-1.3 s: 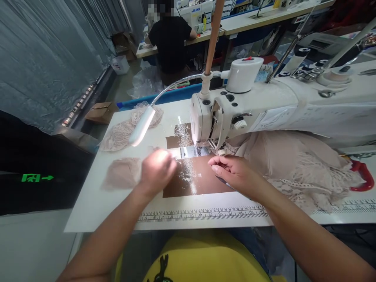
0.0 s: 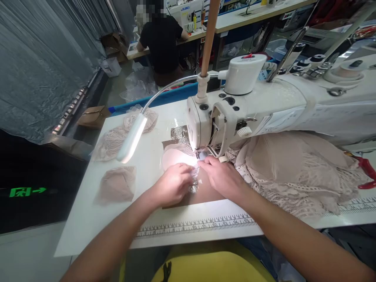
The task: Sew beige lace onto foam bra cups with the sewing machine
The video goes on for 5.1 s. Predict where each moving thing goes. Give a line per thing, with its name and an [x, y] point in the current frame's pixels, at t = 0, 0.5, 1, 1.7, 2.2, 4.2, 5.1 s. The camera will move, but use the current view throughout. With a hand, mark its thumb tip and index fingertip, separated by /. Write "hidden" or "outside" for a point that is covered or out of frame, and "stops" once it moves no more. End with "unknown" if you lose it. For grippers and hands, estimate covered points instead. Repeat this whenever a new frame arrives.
beige lace bra cup with foam pad: [179, 164] [179, 164] [179, 164] [172, 163] [111, 192] stops
beige lace bra cup with foam pad: hidden hidden hidden hidden hidden [223, 215] [196, 240]
sheer beige mesh piece: [117, 185] [117, 185] [117, 185] [117, 185] [110, 193] hidden [122, 209]
right hand: [209, 167]/[199, 165] [210, 168]/[199, 166] [211, 169]/[198, 164] [209, 167]/[199, 162] [203, 171]/[198, 163] [209, 234]/[207, 231] [194, 220]/[201, 214]

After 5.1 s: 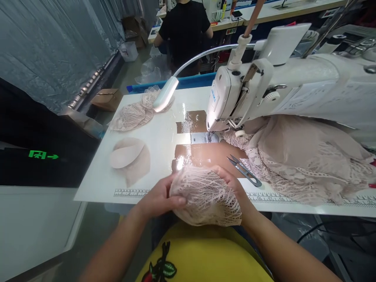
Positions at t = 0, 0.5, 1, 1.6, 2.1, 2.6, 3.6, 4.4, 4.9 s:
beige lace bra cup with foam pad: [204, 196] [193, 187] [210, 180] [204, 197] [207, 196] [213, 194] [191, 145] [191, 143] [190, 142]
left hand: [184, 198]/[190, 175] [168, 171]/[180, 166] [164, 174]/[171, 185] [204, 197]/[196, 196] [205, 183]/[205, 182] [209, 181]/[210, 186] [202, 153]/[203, 157] [208, 146]/[210, 143] [206, 145]/[209, 137]
right hand: [206, 180]/[211, 178] [220, 175]/[208, 188] [222, 177]/[230, 185] [206, 182]/[210, 189] [210, 175]/[215, 184] [212, 173]/[213, 179] [223, 149]/[213, 151] [221, 151]/[209, 144] [222, 152]/[209, 144]

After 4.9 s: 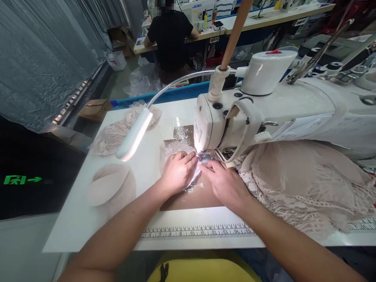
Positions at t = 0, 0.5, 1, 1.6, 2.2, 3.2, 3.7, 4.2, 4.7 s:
beige lace bra cup with foam pad: [179, 164] [180, 166] [188, 203] [188, 200] [193, 201] [180, 181] [177, 181] stops
left hand: [197, 168]/[199, 158] [187, 176]/[194, 165] [191, 179]/[189, 175] [172, 163]/[172, 161] [195, 182]/[201, 167] [197, 188]/[196, 186] [191, 187]/[192, 189] [198, 197]/[204, 189] [199, 197]/[204, 189]
right hand: [214, 175]/[200, 165] [215, 175]/[199, 169] [214, 183]/[198, 182] [213, 183]/[201, 184] [216, 178]/[202, 172] [216, 175]/[203, 173] [216, 199]/[204, 194] [217, 201]/[204, 196] [220, 197]/[207, 189]

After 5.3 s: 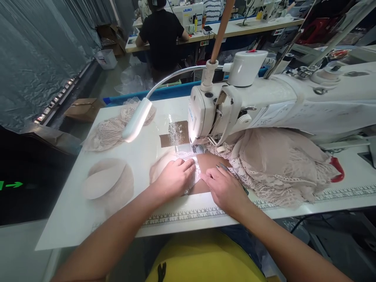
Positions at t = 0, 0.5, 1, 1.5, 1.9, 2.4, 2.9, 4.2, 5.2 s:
beige lace bra cup with foam pad: [175, 170] [175, 162] [171, 153] [170, 150] [169, 150] [180, 175] [180, 175] [179, 165] [176, 153]
left hand: [189, 176]/[195, 166] [185, 169]/[195, 158] [185, 163]/[194, 158] [186, 157]/[195, 152] [185, 156]/[193, 150] [185, 163]/[183, 163] [192, 168]/[196, 160] [192, 166]/[196, 157] [188, 159]/[194, 151]
right hand: [213, 181]/[203, 179] [210, 173]/[205, 176] [208, 165]/[197, 163] [207, 162]/[194, 155] [206, 161]/[194, 156] [208, 160]/[198, 158] [206, 163]/[196, 162] [204, 163]/[197, 160] [204, 161]/[195, 157]

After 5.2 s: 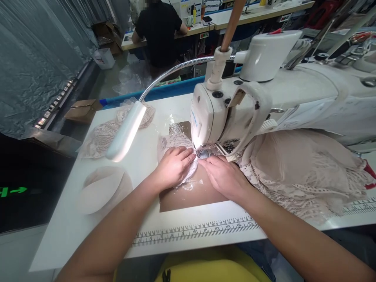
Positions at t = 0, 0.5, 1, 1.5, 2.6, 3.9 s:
left hand: [191, 165]/[198, 156] [193, 173]/[199, 167] [190, 173]/[198, 165] [196, 174]/[200, 164] [195, 174]/[195, 167] [195, 172]/[198, 168]

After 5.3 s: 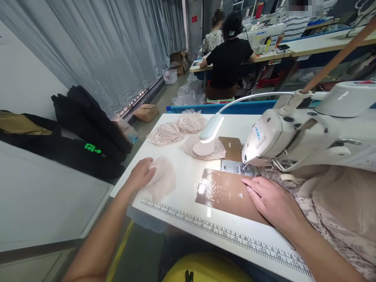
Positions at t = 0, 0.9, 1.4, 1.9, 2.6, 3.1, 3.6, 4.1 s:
beige lace bra cup with foam pad: [157, 176] [234, 200] [236, 200] [234, 197] [227, 187] stops
sheer beige mesh piece: [160, 182] [226, 220] [225, 217] [224, 215] hidden hidden hidden hidden
left hand: [159, 167]/[155, 166] [236, 174]/[231, 177] [239, 181]/[240, 180] [239, 189]/[243, 173] [228, 177]/[242, 170] [243, 182]/[247, 176] [245, 188]/[248, 175] [244, 189]/[249, 175]
right hand: [251, 187]/[242, 180] [251, 190]/[246, 192] [251, 187]/[245, 185] [250, 186]/[245, 179] [255, 184]/[246, 177] [256, 184]/[244, 179] stops

